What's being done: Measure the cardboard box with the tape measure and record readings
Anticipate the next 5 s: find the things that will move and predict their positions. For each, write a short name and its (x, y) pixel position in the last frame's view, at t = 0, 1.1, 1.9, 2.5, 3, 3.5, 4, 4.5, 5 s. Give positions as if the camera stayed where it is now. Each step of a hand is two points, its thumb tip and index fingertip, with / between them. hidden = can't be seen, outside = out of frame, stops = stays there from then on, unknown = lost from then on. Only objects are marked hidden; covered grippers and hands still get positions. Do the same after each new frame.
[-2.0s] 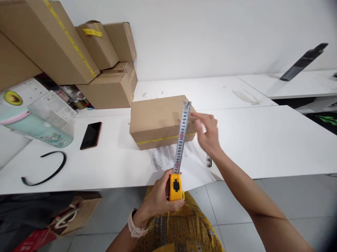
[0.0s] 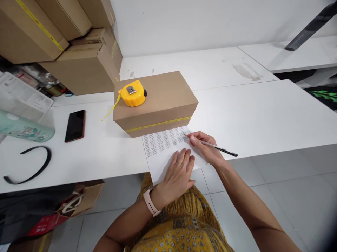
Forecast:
black and clear pen: (212, 146) (207, 131) (206, 130) (206, 130) (205, 130) (205, 129) (203, 128) stops
left hand: (195, 179)/(194, 157) (199, 170)/(193, 150) stops
right hand: (191, 134)/(190, 138) (188, 134)/(194, 139) (189, 134)/(195, 140) stops

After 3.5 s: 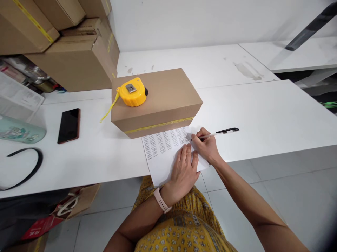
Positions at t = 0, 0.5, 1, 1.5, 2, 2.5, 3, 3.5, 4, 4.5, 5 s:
yellow tape measure: (133, 92) (133, 92) (133, 92) (133, 92) (133, 92) (133, 92) (133, 92) (133, 92) (132, 92) (159, 117) (88, 91)
black and clear pen: (215, 134) (214, 133) (213, 133) (214, 134) (214, 134) (215, 133) (215, 134) (217, 134) (213, 140) stops
left hand: (200, 170)/(194, 151) (200, 170)/(194, 151) (200, 170)/(194, 151) (199, 170)/(194, 151) (200, 168)/(195, 151) (200, 168)/(195, 150) (199, 169)/(195, 151) (182, 157)/(178, 137) (143, 104)/(128, 85) (171, 138)/(161, 106) (69, 82)/(91, 90)
right hand: (192, 135)/(199, 140) (191, 135)/(199, 140) (192, 135)/(199, 140) (193, 135)/(200, 140) (193, 135)/(199, 140) (193, 134)/(199, 140) (193, 134)/(200, 140) (218, 124)/(211, 118) (225, 122)/(221, 115) (210, 107)/(191, 105) (199, 60)/(204, 82)

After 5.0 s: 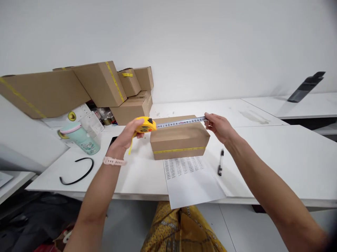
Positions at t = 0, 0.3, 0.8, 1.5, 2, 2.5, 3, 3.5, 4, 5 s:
cardboard box with yellow tape stripe: (179, 138) (179, 138) (179, 138) (179, 138) (179, 138) (179, 138) (179, 138) (178, 129) (177, 124) (176, 123)
yellow tape measure: (146, 125) (135, 131) (142, 130) (141, 128) (188, 170) (192, 165) (150, 164) (146, 136) (184, 162) (187, 166)
left hand: (146, 121)/(148, 125) (136, 124)/(138, 128) (143, 123)/(146, 127) (142, 121)/(145, 124) (189, 171)/(191, 164) (195, 151)/(195, 155) (159, 163)/(151, 152) (151, 133)/(148, 130) (192, 164)/(185, 155) (197, 169)/(189, 160)
right hand: (202, 115)/(208, 124) (200, 120)/(207, 126) (197, 123)/(201, 128) (197, 123)/(202, 129) (182, 113)/(183, 119) (176, 116)/(181, 120) (211, 109)/(203, 116) (195, 113)/(196, 116) (188, 107)/(186, 108) (187, 108)/(178, 107)

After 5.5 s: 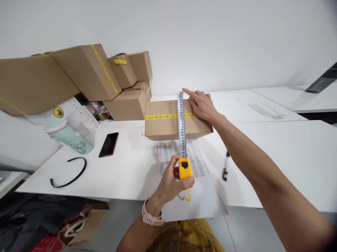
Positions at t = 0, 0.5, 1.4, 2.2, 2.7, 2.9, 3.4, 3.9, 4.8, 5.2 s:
cardboard box with yellow tape stripe: (176, 120) (176, 123) (180, 128) stops
yellow tape measure: (185, 169) (144, 159) (170, 224) (145, 170) stops
black and clear pen: (225, 167) (225, 167) (225, 167) (227, 158) (262, 178) (264, 183) (198, 177) (194, 175) stops
white paper sheet with written numbers: (196, 180) (196, 180) (196, 180) (196, 180) (185, 186) (188, 179) (193, 173) stops
left hand: (194, 180)/(185, 160) (150, 160)/(142, 148) outside/(178, 199) (147, 174)/(146, 162) (174, 218)/(172, 193) (182, 217)/(177, 185) (185, 203)/(180, 185) stops
right hand: (192, 100)/(182, 94) (197, 114)/(192, 105) (227, 171)/(225, 169) (226, 166)/(225, 159) (252, 176)/(254, 168) (264, 177)/(265, 186) (190, 165)/(185, 171) (173, 170)/(178, 172) (175, 173)/(181, 177) (174, 173)/(180, 178)

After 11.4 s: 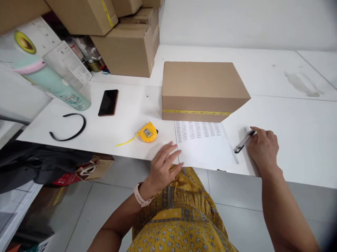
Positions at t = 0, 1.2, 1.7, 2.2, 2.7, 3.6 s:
yellow tape measure: (148, 133) (191, 83) (140, 71) (146, 74) (144, 73) (189, 142)
black and clear pen: (244, 141) (257, 148) stops
left hand: (181, 158)/(180, 148) (212, 53)/(209, 73) (144, 53)/(146, 60) (150, 57)/(152, 64) (149, 57)/(151, 66) (217, 136)/(208, 131)
right hand: (257, 135)/(250, 127) (217, 67)/(224, 86) (246, 68)/(249, 77) (232, 72)/(232, 81) (231, 73)/(231, 83) (227, 43)/(222, 52)

